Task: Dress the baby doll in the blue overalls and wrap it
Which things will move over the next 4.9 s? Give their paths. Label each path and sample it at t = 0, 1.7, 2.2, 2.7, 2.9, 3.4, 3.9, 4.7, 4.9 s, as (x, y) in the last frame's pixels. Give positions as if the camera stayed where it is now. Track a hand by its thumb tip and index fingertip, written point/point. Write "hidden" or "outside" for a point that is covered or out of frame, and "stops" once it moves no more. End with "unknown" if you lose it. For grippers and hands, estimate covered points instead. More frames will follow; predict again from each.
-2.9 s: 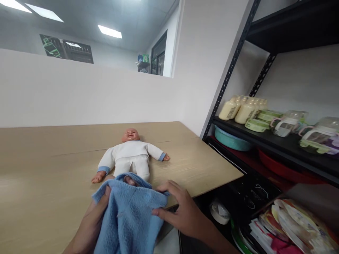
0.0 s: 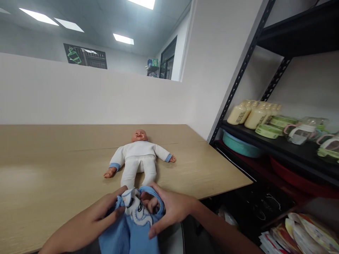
blue overalls: (132, 226) (124, 235) (130, 221) (132, 212) (132, 210) (133, 203) (139, 195) (133, 191) (136, 193)
left hand: (124, 210)/(128, 191) (105, 241)/(124, 225) (122, 236)/(130, 210) (120, 216)/(125, 214) (121, 211)/(126, 199) (122, 201)/(126, 190) (125, 193)/(121, 194) (117, 172)/(122, 172) (124, 171)/(124, 170)

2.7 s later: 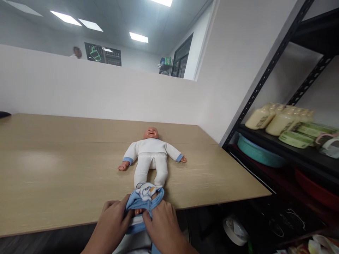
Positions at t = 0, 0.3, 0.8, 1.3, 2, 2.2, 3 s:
blue overalls: (143, 206) (144, 204) (144, 198) (152, 191) (146, 186) (149, 189) (159, 199)
left hand: (132, 208)/(137, 207) (134, 203)/(138, 193) (135, 194)/(138, 184) (138, 187)/(134, 187) (132, 166)/(135, 166) (138, 166)/(137, 165) (160, 178)/(160, 176)

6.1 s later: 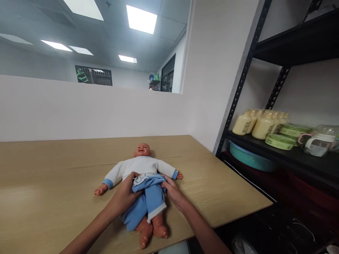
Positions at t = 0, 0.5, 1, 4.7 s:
blue overalls: (146, 201) (138, 204) (140, 190) (135, 184)
left hand: (141, 189)/(142, 181) (118, 201)/(117, 203) unknown
right hand: (160, 184)/(159, 183) (150, 178)/(152, 177) (151, 166)/(152, 169) (153, 169)/(155, 177)

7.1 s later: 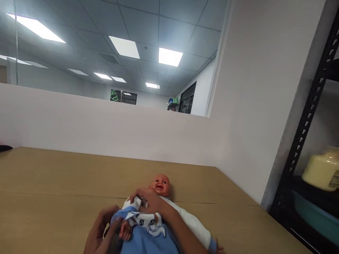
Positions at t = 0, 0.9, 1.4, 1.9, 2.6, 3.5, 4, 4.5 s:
blue overalls: (146, 236) (141, 251) outside outside outside outside outside outside
baby doll in white clothes: (151, 219) (149, 221) (149, 224) (147, 225) (153, 221) (153, 220) (152, 226) (153, 218)
right hand: (137, 213)/(130, 206) (135, 196)/(137, 197) (133, 203)/(135, 202) (139, 200)/(141, 198) (149, 194)/(148, 195) (186, 230)/(182, 223) outside/(199, 223) (195, 230)/(197, 211)

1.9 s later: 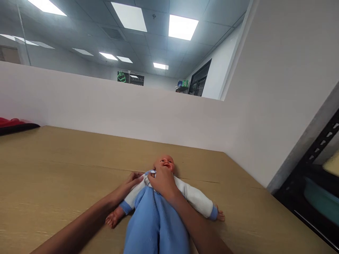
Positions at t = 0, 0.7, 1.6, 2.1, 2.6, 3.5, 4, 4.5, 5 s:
blue overalls: (156, 222) (160, 217) (161, 222) (171, 229) (177, 226) (169, 223) (169, 220) (168, 223) (170, 226)
left hand: (143, 179)/(145, 178) (138, 188)/(139, 182) (140, 183)/(139, 176) (187, 193)/(186, 189) (190, 201)/(194, 203) (184, 184)/(177, 184) (182, 181)/(179, 183) (179, 178)/(178, 177) (177, 177)/(175, 176)
right hand: (150, 174)/(151, 173) (159, 171)/(158, 171) (192, 201)/(189, 195) (211, 225)/(204, 197) (200, 201)/(204, 187) (192, 191)/(193, 194) unknown

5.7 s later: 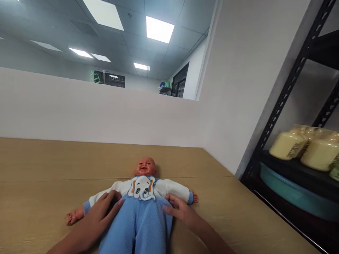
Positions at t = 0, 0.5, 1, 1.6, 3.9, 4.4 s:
blue overalls: (139, 222) (139, 225) (138, 227) (144, 225) (83, 213) (83, 214)
baby doll in white clothes: (142, 194) (142, 194) (142, 194) (144, 192) (115, 177) (117, 178)
left hand: (124, 200)/(123, 204) (118, 201)/(122, 204) (122, 203)/(122, 209) (134, 194)/(137, 192) unknown
right hand: (164, 207)/(166, 207) (163, 195)/(165, 200) (161, 199)/(161, 206) (180, 187)/(181, 183) (109, 194)/(116, 176) (108, 191)/(119, 172)

